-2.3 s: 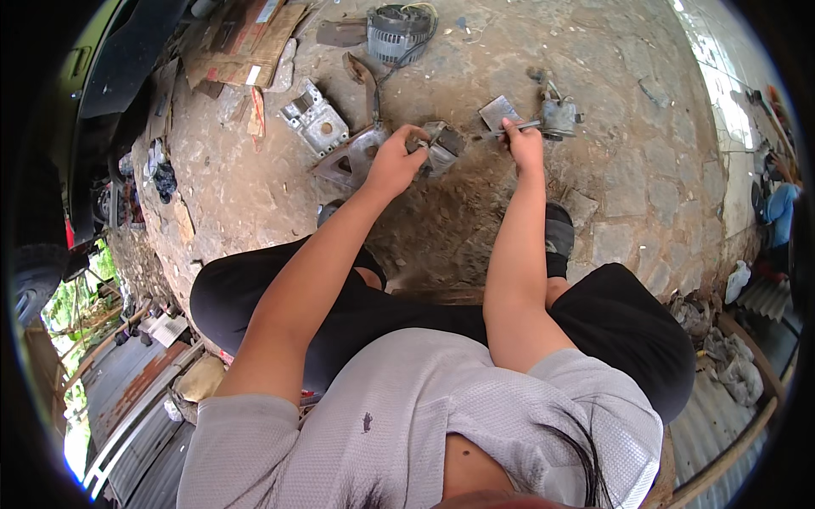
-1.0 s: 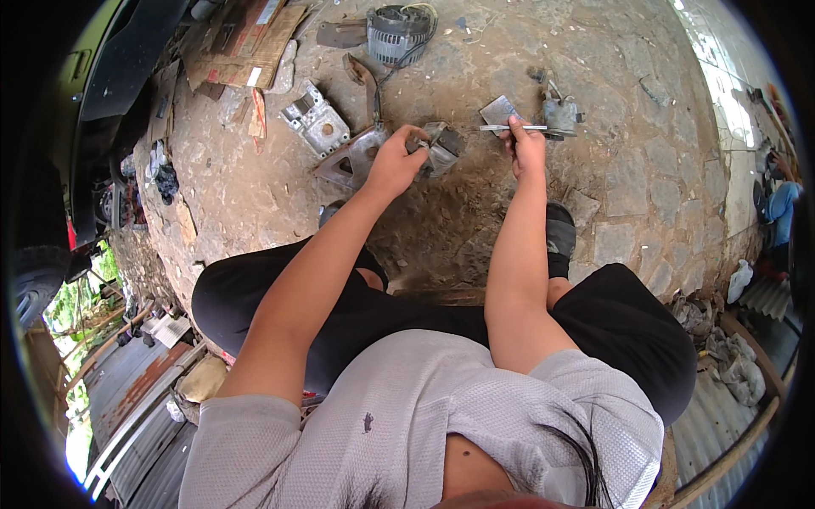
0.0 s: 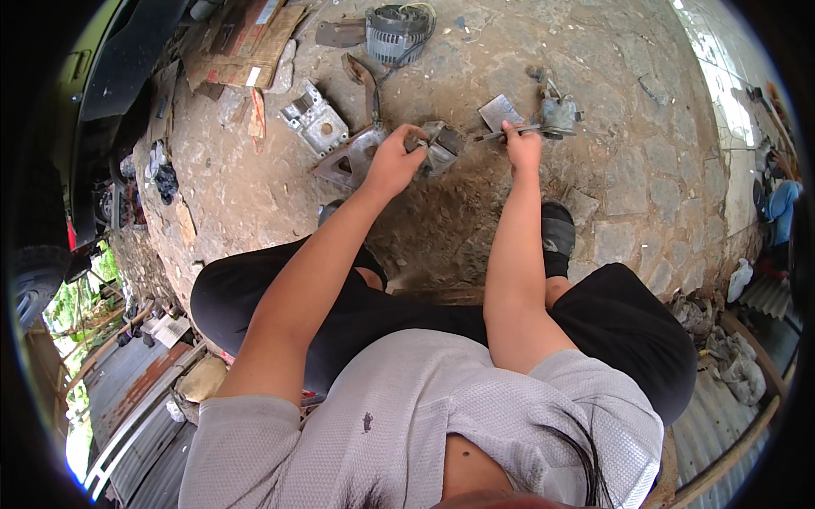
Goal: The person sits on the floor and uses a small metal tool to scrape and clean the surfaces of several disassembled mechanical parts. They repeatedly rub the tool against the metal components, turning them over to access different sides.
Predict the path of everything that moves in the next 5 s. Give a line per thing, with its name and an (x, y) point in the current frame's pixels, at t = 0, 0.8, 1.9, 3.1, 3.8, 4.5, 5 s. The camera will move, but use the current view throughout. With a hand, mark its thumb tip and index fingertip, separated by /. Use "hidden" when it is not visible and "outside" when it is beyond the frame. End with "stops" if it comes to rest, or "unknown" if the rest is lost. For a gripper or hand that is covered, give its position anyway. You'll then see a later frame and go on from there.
thin flat metal scraper: (509, 131) (507, 129) (491, 121) (489, 123) (493, 127) (489, 127) (498, 130)
right hand: (504, 118)/(501, 125) (504, 119)/(500, 125) (485, 117)/(491, 120) (481, 116)/(483, 123) (482, 118)/(483, 123) (486, 118)/(484, 121) (491, 121)/(493, 128)

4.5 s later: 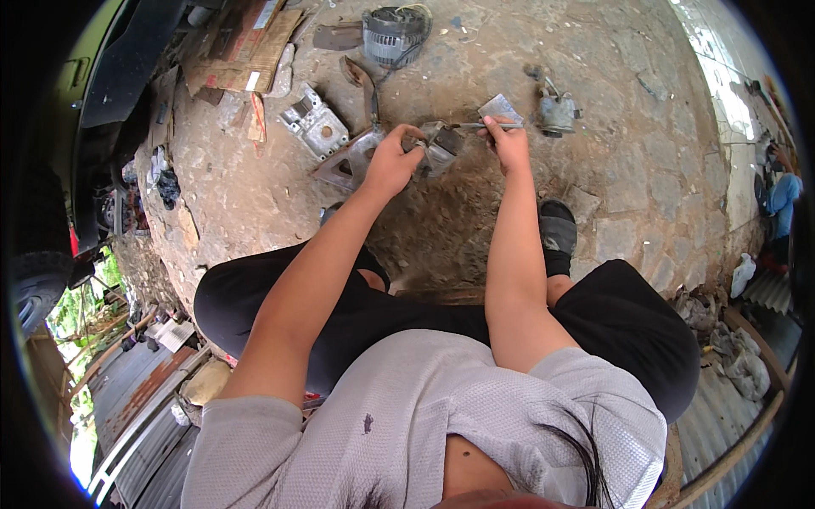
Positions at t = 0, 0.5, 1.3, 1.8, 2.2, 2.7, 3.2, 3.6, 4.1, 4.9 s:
thin flat metal scraper: (488, 126) (497, 129) (499, 128) (512, 131) (494, 122) (519, 130) (505, 125) (527, 128) (526, 114) (508, 123)
right hand: (484, 117)/(482, 120) (490, 120)/(491, 127) (491, 118)/(491, 128) (503, 122)/(508, 128) (485, 114)/(485, 120) (508, 123)/(514, 129) (497, 115)/(498, 120) (512, 117)/(510, 122) (524, 105)/(521, 109) (494, 116)/(494, 121)

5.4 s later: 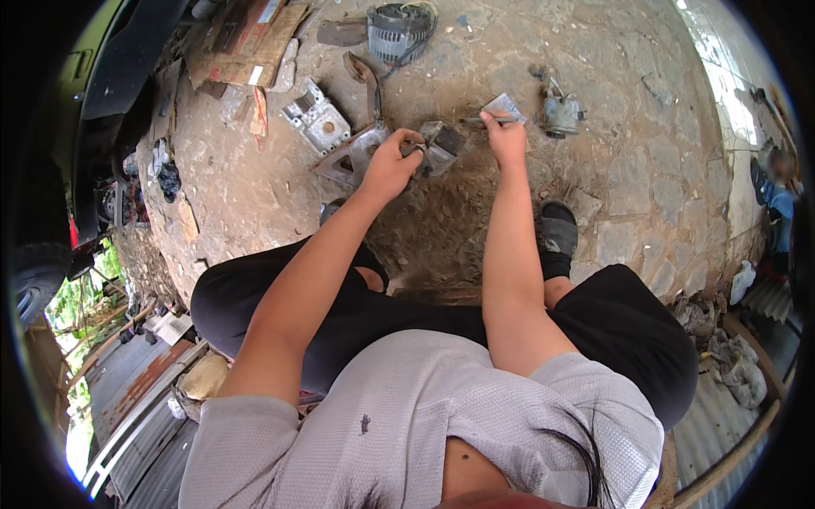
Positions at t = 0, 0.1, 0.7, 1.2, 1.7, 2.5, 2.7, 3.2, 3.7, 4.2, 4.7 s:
thin flat metal scraper: (492, 120) (497, 119) (487, 119) (488, 118) (484, 117) (495, 126) (501, 122) (508, 128) (507, 128) (504, 131) (513, 128)
grey metal pump housing with shaft: (436, 148) (436, 149) (436, 148) (435, 148) (439, 149) (445, 156) stops
left hand: (421, 155)/(419, 144) (421, 155)/(420, 145) (421, 155)/(420, 144) (421, 155)/(420, 145) (433, 167)/(431, 157) (449, 191)/(451, 179) (454, 195)/(458, 184) (458, 205)/(463, 194) stops
right hand: (484, 113)/(489, 117) (489, 110)/(489, 115) (481, 109)/(479, 119) (481, 110)/(480, 117) (479, 110)/(478, 115) (488, 117)/(489, 125) (494, 112)/(493, 119) (503, 119)/(501, 125) stops

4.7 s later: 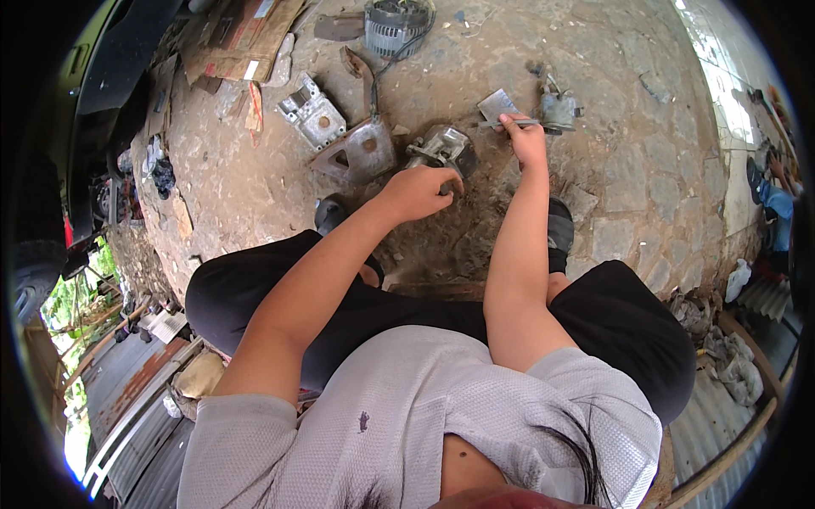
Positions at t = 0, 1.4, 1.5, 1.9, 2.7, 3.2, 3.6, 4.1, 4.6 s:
thin flat metal scraper: (509, 123) (495, 122) (495, 114) (497, 114) (492, 123) stops
grey metal pump housing with shaft: (444, 153) (417, 145) (416, 143) (419, 146) stops
left hand: (450, 197)/(455, 188) (380, 135)/(385, 122) (378, 135)/(384, 124) (387, 144)/(393, 136) stops
right hand: (499, 116)/(499, 118) (484, 116)/(487, 126) (481, 112)/(487, 122) (487, 113)/(495, 122) (483, 113)/(483, 122) (490, 111)/(487, 117) (478, 124)/(482, 128) (490, 111)/(484, 117) (493, 115)/(488, 122)

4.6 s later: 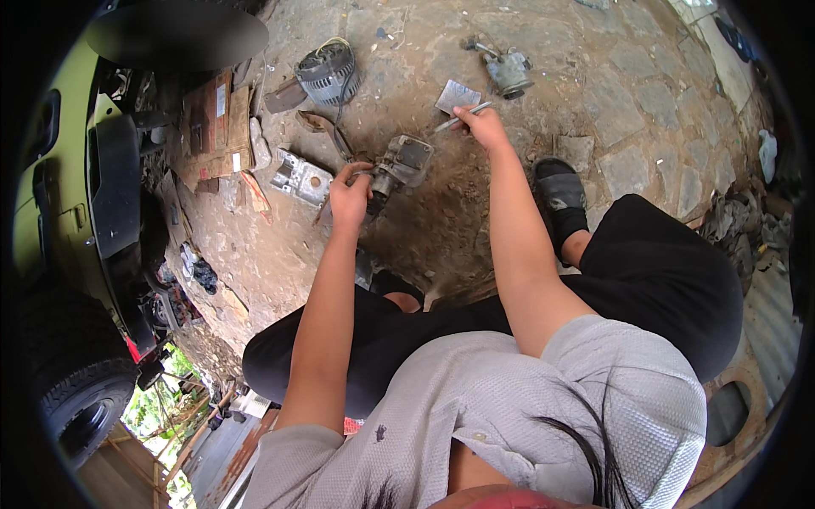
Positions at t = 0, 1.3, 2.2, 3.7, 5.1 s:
thin flat metal scraper: (462, 116) (446, 114) (457, 133) (475, 144) (420, 147)
grey metal pump housing with shaft: (400, 168) (399, 166) (401, 162) (422, 148) (413, 161)
left hand: (366, 176)/(369, 167) (367, 176)/(370, 167) (368, 162)/(372, 152) (414, 108)/(396, 108) (401, 125)/(388, 113)
right hand: (453, 109)/(452, 117) (431, 112)/(435, 117) (450, 134)/(456, 131) (468, 134)/(470, 135) (420, 158)/(422, 144)

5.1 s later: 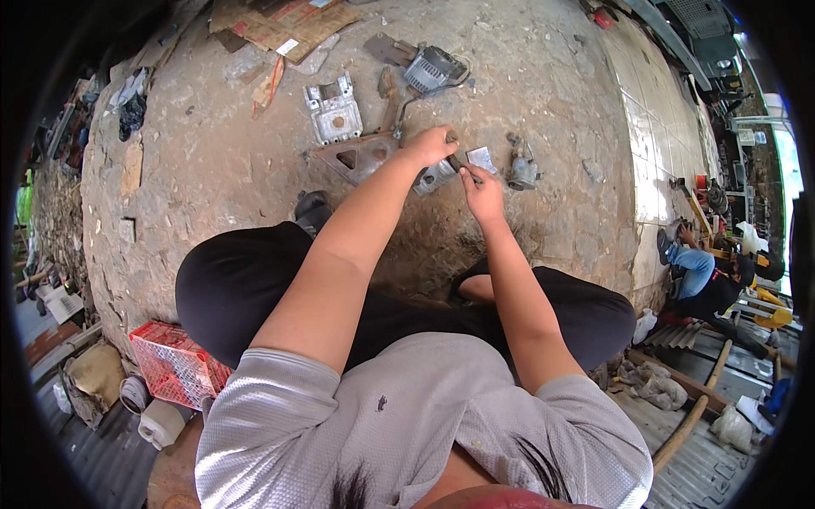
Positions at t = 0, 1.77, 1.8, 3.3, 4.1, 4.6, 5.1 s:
thin flat metal scraper: (461, 168) (467, 171) (459, 178) (455, 188) (461, 169) stops
left hand: (457, 145)/(445, 130) (466, 144)/(464, 133) (469, 145)/(465, 133) (458, 142)/(459, 132) (460, 144)/(463, 135) (452, 137)/(455, 125) (453, 141)/(455, 131)
right hand: (458, 173)/(460, 167) (458, 174)/(459, 170) (457, 182)/(458, 177) (454, 187)/(454, 188) (462, 177)/(459, 176) (456, 174)/(454, 172) (455, 171)/(453, 168)

